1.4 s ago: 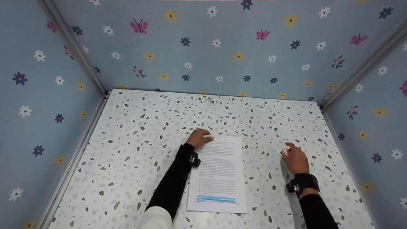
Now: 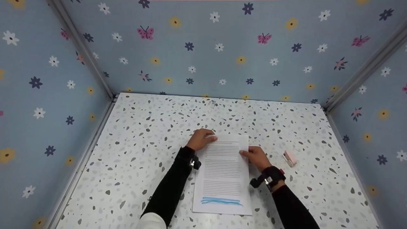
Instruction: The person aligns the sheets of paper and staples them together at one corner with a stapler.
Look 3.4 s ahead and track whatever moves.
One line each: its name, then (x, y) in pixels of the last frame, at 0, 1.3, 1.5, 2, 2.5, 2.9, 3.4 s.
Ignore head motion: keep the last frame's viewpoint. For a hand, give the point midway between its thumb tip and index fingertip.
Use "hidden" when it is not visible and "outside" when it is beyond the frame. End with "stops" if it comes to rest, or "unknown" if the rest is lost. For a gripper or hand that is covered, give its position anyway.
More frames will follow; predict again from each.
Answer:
printed paper stack with blue highlighting: (222, 172) (222, 165) stops
left hand: (212, 134) (201, 138) (200, 137) (199, 137) stops
right hand: (235, 148) (237, 141) (237, 138) (237, 140) stops

